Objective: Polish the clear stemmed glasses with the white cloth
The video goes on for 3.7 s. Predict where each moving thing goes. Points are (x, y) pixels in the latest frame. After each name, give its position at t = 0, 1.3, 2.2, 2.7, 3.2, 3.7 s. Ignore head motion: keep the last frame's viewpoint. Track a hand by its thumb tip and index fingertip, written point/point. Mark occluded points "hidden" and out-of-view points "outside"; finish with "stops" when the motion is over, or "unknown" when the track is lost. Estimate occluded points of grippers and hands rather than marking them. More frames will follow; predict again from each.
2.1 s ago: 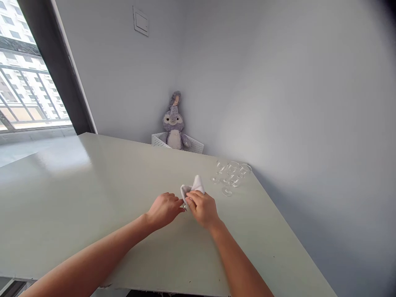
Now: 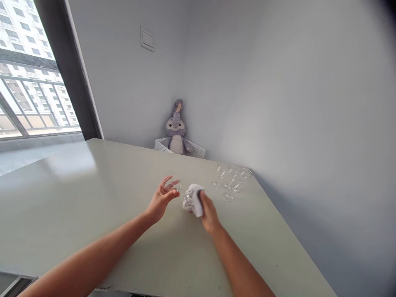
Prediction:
white cloth: (194, 200) (187, 219) (189, 219) (189, 219) (186, 215) (200, 225)
clear stemmed glass: (177, 190) (168, 190) (220, 181) stops
left hand: (176, 189)/(172, 176) (176, 194)/(169, 179) (185, 204)/(184, 188) (184, 202)/(185, 191) (180, 196)/(183, 191) (178, 201)/(181, 201)
right hand: (202, 192)/(195, 194) (191, 203)/(185, 201) (215, 190)/(213, 189) (219, 187)/(218, 188) (184, 232)/(190, 224) (214, 220)/(214, 223)

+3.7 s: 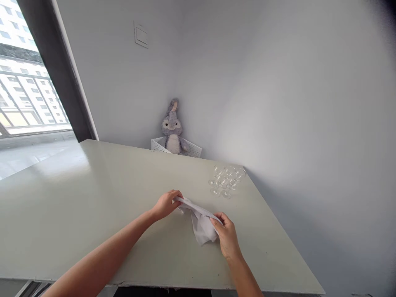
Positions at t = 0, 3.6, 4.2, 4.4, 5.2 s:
white cloth: (200, 221) (136, 199) (183, 187) (195, 171) (193, 179)
left hand: (179, 201)/(183, 201) (143, 211)/(142, 198) (169, 202)/(168, 193) (161, 193)/(159, 190) (159, 190)/(157, 187)

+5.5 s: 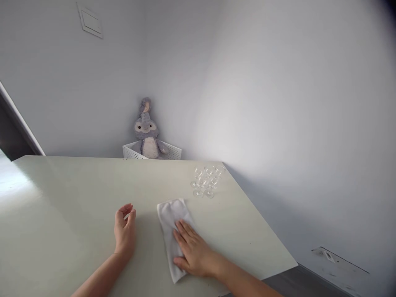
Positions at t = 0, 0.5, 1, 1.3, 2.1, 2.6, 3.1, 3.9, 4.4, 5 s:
white cloth: (176, 236) (235, 222) (184, 247) (188, 249) stops
clear stemmed glass: (197, 181) (197, 181) (197, 181) (196, 187) (178, 192) (175, 190) (176, 184) (126, 187) (72, 190) (67, 202)
clear stemmed glass: hidden hidden hidden (204, 181) (191, 186) (179, 179) (180, 178) (130, 179) (86, 180) (83, 187)
clear stemmed glass: hidden hidden hidden hidden (199, 178) (182, 188) (182, 185) (131, 188) (85, 190) (83, 198)
left hand: (134, 210)/(131, 206) (137, 211)/(135, 207) (162, 227)/(167, 225) (168, 231)/(170, 237) (158, 218)/(161, 222) (175, 206)/(172, 197) (184, 191)/(182, 188) unknown
right hand: (176, 262)/(174, 231) (226, 229)/(232, 218) (189, 222)/(188, 211) (197, 194)/(199, 189) (191, 189)/(194, 178) (182, 195)/(180, 186) (184, 191)/(183, 183) (182, 192)/(181, 190) (221, 199)/(218, 197) (206, 191)/(207, 179)

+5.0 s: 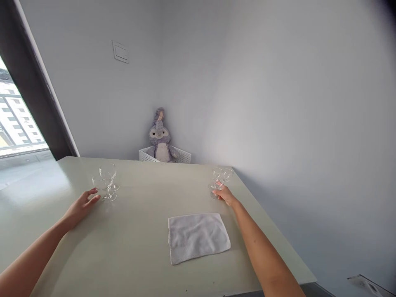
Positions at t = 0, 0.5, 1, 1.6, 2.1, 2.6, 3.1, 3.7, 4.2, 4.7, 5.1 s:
white cloth: (198, 237) (198, 237) (198, 237) (198, 237) (198, 237) (198, 237) (198, 237) (198, 237) (198, 237) (198, 237) (164, 240)
clear stemmed glass: (216, 184) (189, 187) (153, 186) (129, 185) (129, 185) (119, 186) (119, 186) hidden hidden hidden hidden
clear stemmed glass: (220, 179) (193, 183) (158, 182) (144, 177) (137, 178) (128, 178) stops
clear stemmed glass: (227, 177) (227, 177) (227, 177) (227, 177) (224, 181) (215, 183) (190, 189) (173, 193) (117, 200) (109, 197) (109, 197)
left hand: (99, 194)/(98, 192) (131, 200)/(130, 203) (143, 209)/(147, 206) (161, 196)/(161, 186) (151, 180)/(146, 176) (140, 179)/(135, 175) (141, 180)/(137, 175) (173, 204)/(175, 196) (124, 205)/(124, 202) (106, 206)/(103, 198) (138, 208)/(137, 201)
right hand: (213, 192)/(215, 181) (187, 197)/(188, 182) (151, 198)/(155, 181) (199, 185)/(199, 181) (223, 186)/(227, 180) (213, 187)/(215, 183) (191, 196)/(191, 188) (197, 225)/(191, 227) (198, 232)/(193, 234) (200, 236)/(196, 236) (164, 233)/(162, 239)

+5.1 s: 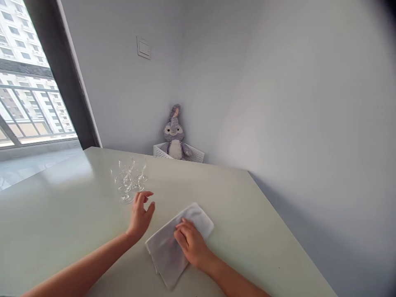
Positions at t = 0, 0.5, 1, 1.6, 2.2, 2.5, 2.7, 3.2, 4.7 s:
white cloth: (178, 242) (175, 186) (230, 183) (236, 208) (197, 211) (199, 211) (201, 212) (200, 213) (182, 222)
clear stemmed glass: (125, 189) (125, 189) (125, 189) (125, 189) (125, 189) (125, 189) (125, 189) (125, 190) (176, 199)
left hand: (152, 203)/(152, 196) (154, 200)/(153, 194) (154, 199)/(153, 194) (150, 199)/(146, 194) (120, 198)/(118, 194) (119, 191)/(119, 193) (124, 190)/(125, 188) (129, 193)/(116, 187) (185, 208)/(190, 197)
right hand: (176, 232)/(173, 237) (168, 184)/(171, 178) (224, 180)/(227, 177) (231, 203)/(233, 196) (192, 207)/(191, 196) (195, 207)/(196, 198) (194, 208)/(196, 199) (196, 207)/(195, 206) (192, 206)/(182, 210)

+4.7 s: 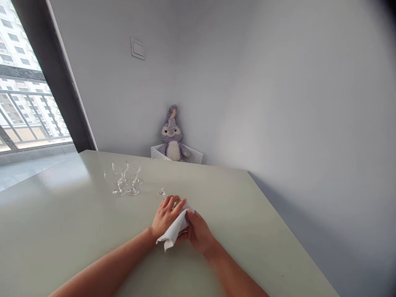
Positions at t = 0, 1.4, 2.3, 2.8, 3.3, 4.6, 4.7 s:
white cloth: (174, 229) (186, 222) (190, 218) (188, 218) (210, 190) (187, 225) (189, 216)
clear stemmed glass: (171, 202) (183, 212) (186, 210) (185, 208) (173, 191) (182, 204) (180, 203)
left hand: (181, 212)/(186, 200) (182, 210)/(188, 201) (184, 215)/(183, 216) (183, 210)/(176, 215) (172, 195)/(167, 204) (185, 206)/(185, 196) (183, 203)/(182, 196)
right hand: (187, 210)/(177, 214) (198, 205)/(188, 211) (193, 223)/(190, 220) (191, 217)/(188, 217) (206, 202)/(202, 198) (185, 212)/(185, 217) (191, 207)/(190, 213)

